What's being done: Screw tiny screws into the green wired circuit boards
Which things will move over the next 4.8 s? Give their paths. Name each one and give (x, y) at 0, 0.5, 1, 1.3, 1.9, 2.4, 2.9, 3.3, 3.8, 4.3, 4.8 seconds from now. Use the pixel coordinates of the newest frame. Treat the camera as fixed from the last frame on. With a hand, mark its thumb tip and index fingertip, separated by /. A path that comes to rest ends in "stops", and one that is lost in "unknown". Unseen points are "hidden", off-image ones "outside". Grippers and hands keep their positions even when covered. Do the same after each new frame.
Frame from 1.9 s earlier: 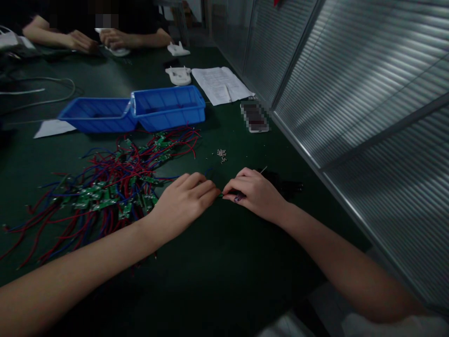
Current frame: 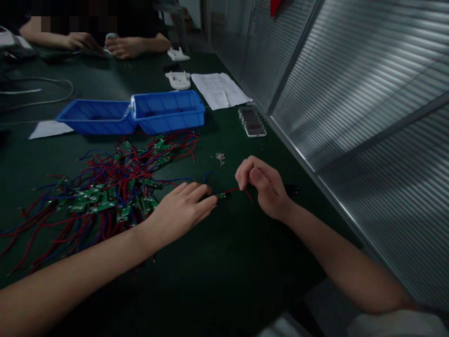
small blue-handled screwdriver: (243, 187) (237, 181) (230, 174) (228, 175) hidden hidden (234, 176) (224, 181) (226, 180) (234, 177) (232, 183)
right hand: (249, 170)/(243, 184) (222, 154)/(235, 176) (227, 155)/(239, 177) (229, 159)/(238, 182) (214, 187)/(216, 186) (213, 191)/(206, 177) (216, 179)/(233, 170) (226, 179)/(217, 170) (223, 177)/(223, 172) (220, 177)/(235, 171) (214, 188)/(227, 175)

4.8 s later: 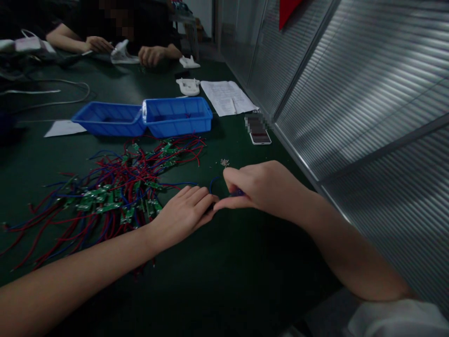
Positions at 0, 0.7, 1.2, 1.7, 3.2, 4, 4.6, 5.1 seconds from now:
small blue-handled screwdriver: (237, 193) (239, 182) (237, 190) (228, 190) (233, 199) (240, 186) (238, 187) (240, 190)
right hand: (219, 197)/(232, 184) (223, 188)/(242, 181) (225, 197)/(232, 187) (232, 188)/(224, 181) (225, 205)/(237, 193) (229, 190)/(235, 180) (231, 191)/(236, 181) (226, 196)/(237, 184)

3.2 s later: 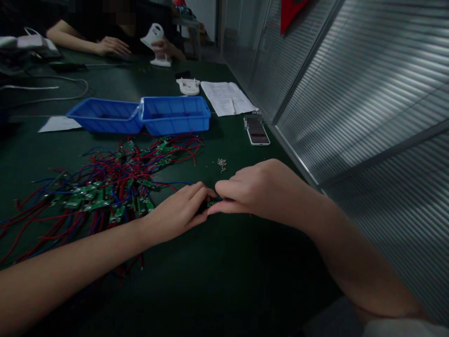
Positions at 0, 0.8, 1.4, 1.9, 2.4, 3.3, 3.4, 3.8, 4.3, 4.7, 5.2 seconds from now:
small blue-handled screwdriver: (226, 198) (234, 185) (232, 187) (234, 189) (224, 191) (228, 191) (228, 187) (235, 184) (238, 186) (227, 191) (230, 189)
right hand: (217, 204)/(231, 193) (221, 189)/(229, 179) (224, 190)/(231, 181) (218, 195)/(232, 183) (220, 185)/(221, 179) (227, 183)/(223, 176) (229, 180)/(222, 173) (220, 184)/(234, 178) (220, 189)/(237, 184) (225, 187)/(226, 181) (233, 184)/(225, 177)

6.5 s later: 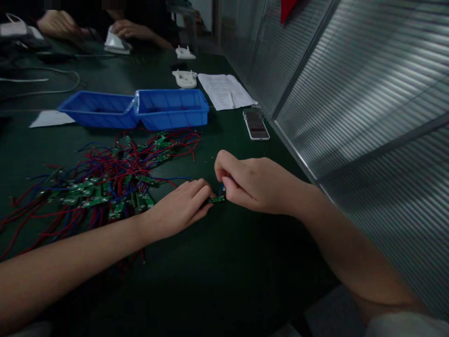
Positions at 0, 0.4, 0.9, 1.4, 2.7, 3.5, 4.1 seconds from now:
small blue-handled screwdriver: (224, 185) (230, 178) (231, 183) (233, 178) (227, 178) (224, 186) (228, 186)
right hand: (224, 182)/(220, 175) (222, 179)/(225, 170) (218, 183)/(227, 173) (215, 182)/(231, 176) (220, 180)/(218, 172) (220, 182)/(221, 173) (226, 181)/(228, 176)

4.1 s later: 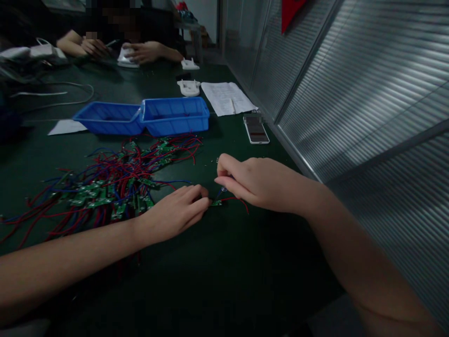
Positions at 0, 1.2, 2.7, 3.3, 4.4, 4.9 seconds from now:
small blue-handled screwdriver: (224, 188) (223, 190) (233, 179) (229, 184) (222, 188) (219, 188)
right hand: (222, 183)/(225, 179) (221, 182)/(219, 177) (216, 184)/(234, 180) (210, 188)/(224, 181) (223, 179)/(220, 174) (219, 185)/(212, 176)

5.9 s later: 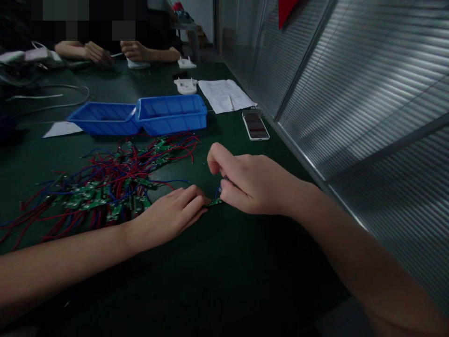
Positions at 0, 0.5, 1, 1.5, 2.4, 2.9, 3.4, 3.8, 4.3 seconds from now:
small blue-handled screwdriver: (222, 186) (229, 184) (227, 179) (219, 183) (214, 189) (222, 181) (217, 188) (220, 194) (222, 190)
left hand: (203, 212)/(206, 203) (202, 212)/(205, 206) (204, 224)/(211, 206) (204, 231)/(215, 209) (199, 228)/(211, 217) (197, 228)/(213, 214) (197, 228)/(209, 218) (197, 227)/(208, 220) (198, 227)/(211, 216)
right hand: (218, 184)/(217, 175) (215, 182)/(220, 172) (204, 185)/(230, 177) (207, 186)/(223, 177) (214, 185)/(212, 178) (221, 174)/(217, 166) (214, 186)/(214, 177) (206, 195)/(219, 184) (205, 188)/(222, 176)

